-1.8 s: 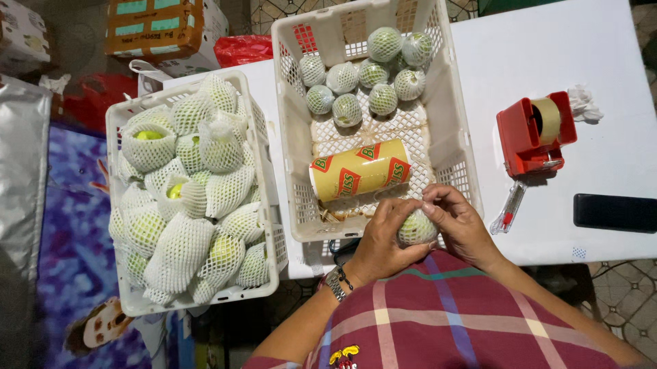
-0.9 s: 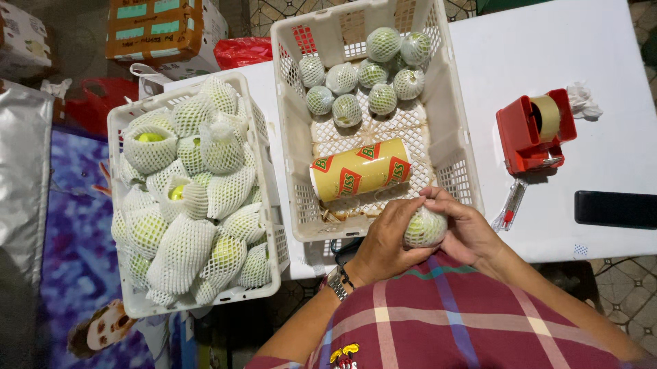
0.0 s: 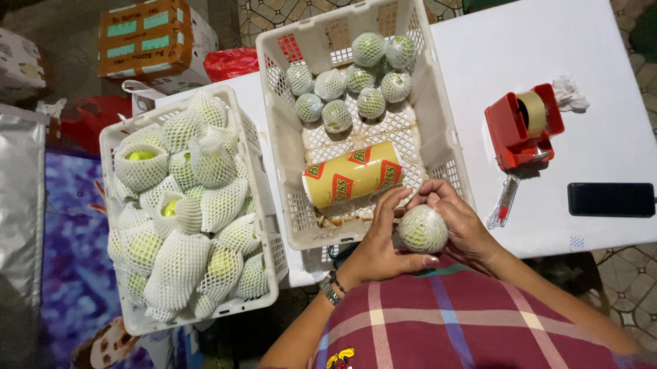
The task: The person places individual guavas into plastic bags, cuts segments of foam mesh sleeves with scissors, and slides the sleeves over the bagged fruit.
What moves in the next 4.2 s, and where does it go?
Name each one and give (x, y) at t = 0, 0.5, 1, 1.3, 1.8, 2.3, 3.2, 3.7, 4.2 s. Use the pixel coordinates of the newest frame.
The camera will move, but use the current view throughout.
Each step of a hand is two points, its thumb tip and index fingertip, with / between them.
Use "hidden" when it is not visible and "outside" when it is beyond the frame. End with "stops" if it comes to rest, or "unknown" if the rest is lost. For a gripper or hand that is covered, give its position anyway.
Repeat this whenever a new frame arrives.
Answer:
round guava in foam mesh and cling film: (423, 230) (425, 233) (418, 229) (419, 227) (426, 230) (414, 223) (394, 217) stops
left hand: (435, 263)/(410, 191) (424, 253)/(422, 207) (416, 247)/(417, 210) (418, 246)/(418, 211) (427, 256)/(423, 213) (427, 247)/(405, 206) (418, 234)/(391, 195) stops
right hand: (430, 199)/(422, 190) (526, 155)/(527, 150) (533, 134)/(532, 140) (554, 150)/(557, 153) (534, 166)/(540, 171) (531, 172)/(535, 174) (407, 222)/(403, 212) (409, 211)/(405, 196) (412, 213)/(403, 177)

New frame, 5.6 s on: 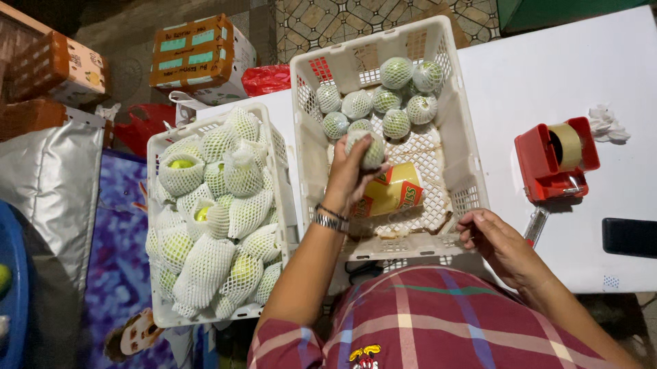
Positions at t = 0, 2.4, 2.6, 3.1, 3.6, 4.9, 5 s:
round guava in foam mesh and cling film: (365, 150) (368, 78) stops
guava in long white foam sleeve: (204, 271) (204, 271) (204, 271) (205, 266) (214, 257) (390, 235) (394, 238)
left hand: (369, 135)/(356, 134) outside outside (233, 283)/(187, 271) (229, 266)/(184, 249) (369, 257)/(357, 254) (373, 259)/(362, 252)
right hand: (477, 216)/(462, 219) (418, 213)/(416, 221) (422, 208)/(418, 214) (414, 210)/(411, 214) (421, 211)/(417, 216) (398, 245)/(391, 204) (403, 249)/(394, 205)

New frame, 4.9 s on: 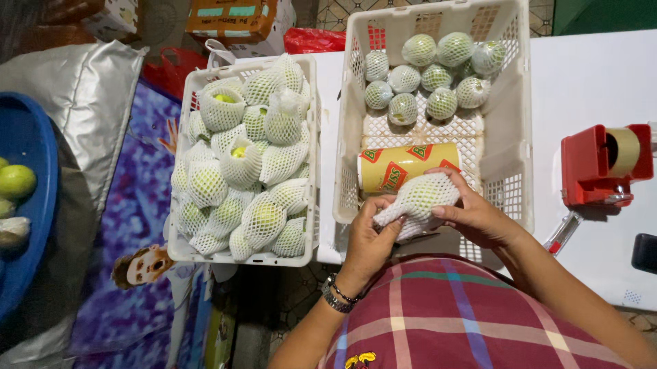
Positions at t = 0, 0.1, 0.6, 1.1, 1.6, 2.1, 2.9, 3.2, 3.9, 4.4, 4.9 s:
guava in long white foam sleeve: (423, 201) (426, 206) (437, 205) (487, 196) (483, 196) (472, 182) (468, 185) (458, 198) (460, 204) (469, 196) (468, 205)
scissors with black and blue handles: hidden hidden hidden (401, 243) (391, 241) (405, 277) (426, 265) (430, 256) stops
left hand: (403, 215)/(391, 210) (405, 218)/(395, 210) (416, 214)/(405, 200) (389, 240)/(405, 235) (379, 256)/(383, 243) (415, 318)/(404, 314) (445, 305)/(437, 280) (450, 299)/(440, 271) (457, 286)/(452, 271) (457, 301)/(443, 270) (451, 289)/(442, 272)
right hand: (431, 210)/(428, 171) (435, 215)/(431, 174) (457, 193)/(442, 175) (509, 192)/(501, 169) (522, 178)/(478, 175) (493, 179)/(487, 160) (482, 186)/(491, 158) (471, 201)/(477, 172) (469, 207)/(475, 176) (480, 197)/(489, 167) (481, 190)/(468, 181)

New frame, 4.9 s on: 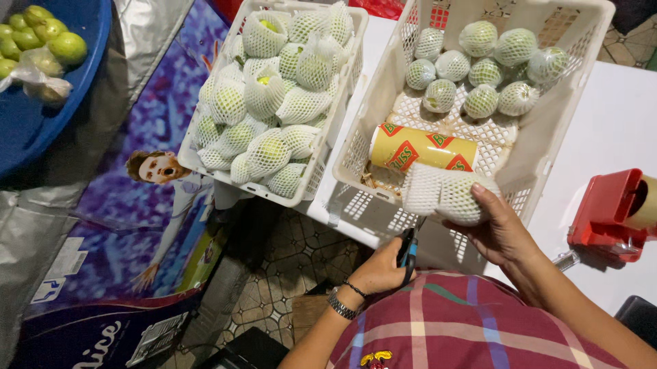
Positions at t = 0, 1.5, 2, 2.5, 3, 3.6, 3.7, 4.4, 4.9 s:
guava in long white foam sleeve: (457, 196) (447, 203) (435, 215) (438, 218) (469, 216) (556, 209) (575, 217) (416, 214) (350, 208)
scissors with black and blue handles: (412, 240) (409, 239) (395, 249) (398, 251) (397, 249) (406, 241) (406, 239) (396, 230) (390, 224)
small piece of white foam mesh: hidden (386, 197) (364, 211) (351, 232) (351, 232) hidden hidden hidden hidden
left hand: (412, 271)/(411, 255) (422, 267)/(421, 254) (408, 285)/(412, 259) (415, 277)/(413, 267) (386, 258)/(385, 242) (399, 249)/(390, 238) (402, 248)/(394, 240) (412, 245)/(413, 187) (352, 221)/(347, 191)
right hand: (474, 184)/(467, 175) (446, 207)/(461, 181) (434, 223)/(445, 186) (439, 224)/(449, 187) (499, 186)/(449, 206) (612, 194)/(551, 185) (635, 208)/(585, 188) (438, 211)/(431, 190) (416, 194)/(416, 185)

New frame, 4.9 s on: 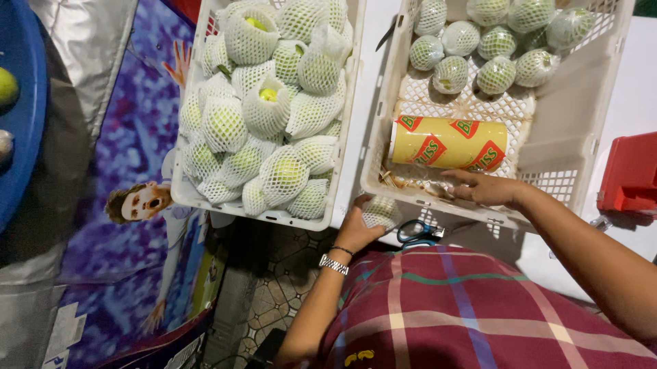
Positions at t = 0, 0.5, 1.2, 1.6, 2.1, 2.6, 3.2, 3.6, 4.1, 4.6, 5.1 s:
guava in long white foam sleeve: (380, 212) (377, 214) (377, 214) (377, 214) (377, 214) (377, 214) (377, 214) (379, 220) (448, 211) (471, 239) (459, 241)
yellow Bliss cling film roll: (449, 144) (449, 144) (446, 141) (444, 140) (446, 141) (458, 125) (456, 152) stops
left hand: (386, 226)/(372, 194) (382, 223)/(388, 217) (436, 137)/(439, 137) (440, 147)/(432, 147) (442, 137)/(445, 135) (450, 190)/(461, 183) (375, 223)/(378, 221) (383, 237)/(372, 201) (440, 244)/(448, 181) (467, 226)/(480, 214) (455, 257)/(464, 221)
right hand: (447, 187)/(441, 175) (454, 173)/(444, 177) (499, 149)/(478, 152) (503, 143)/(484, 145) (488, 145)/(497, 142) (494, 182)/(485, 178) (440, 269)/(420, 258) (431, 283)/(414, 271) (428, 286)/(415, 275) (450, 266)/(433, 249) (440, 199)/(438, 180)

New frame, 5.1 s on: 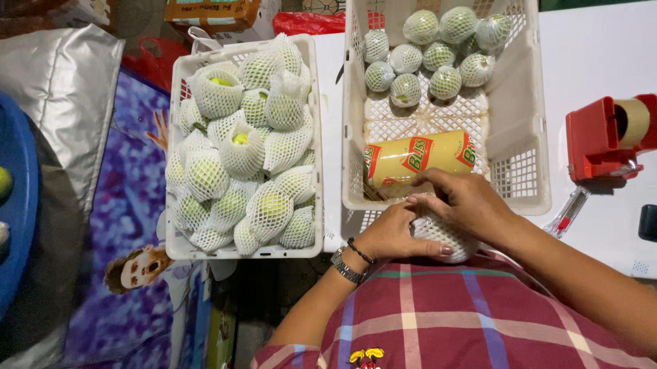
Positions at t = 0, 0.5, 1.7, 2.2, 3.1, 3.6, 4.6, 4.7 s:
guava in long white foam sleeve: (445, 235) (448, 236) (440, 217) (440, 209) (438, 201) (435, 216) (437, 241) (436, 240)
scissors with black and blue handles: (419, 228) (419, 228) (419, 228) (419, 228) (419, 228) (419, 228) (392, 261) (373, 268)
left hand: (444, 251)/(445, 215) (442, 219)/(433, 225) (414, 199)/(414, 185) (450, 235)/(434, 189) (441, 226)/(439, 185) (398, 233)/(411, 226) (378, 281)/(372, 271) (353, 288)/(347, 281)
right hand: (419, 200)/(413, 183) (410, 197)/(418, 200) (437, 233)/(425, 200) (423, 182)/(430, 197) (439, 248)/(429, 179) (440, 244)/(434, 193) (443, 248)/(439, 241) (442, 246)/(437, 242)

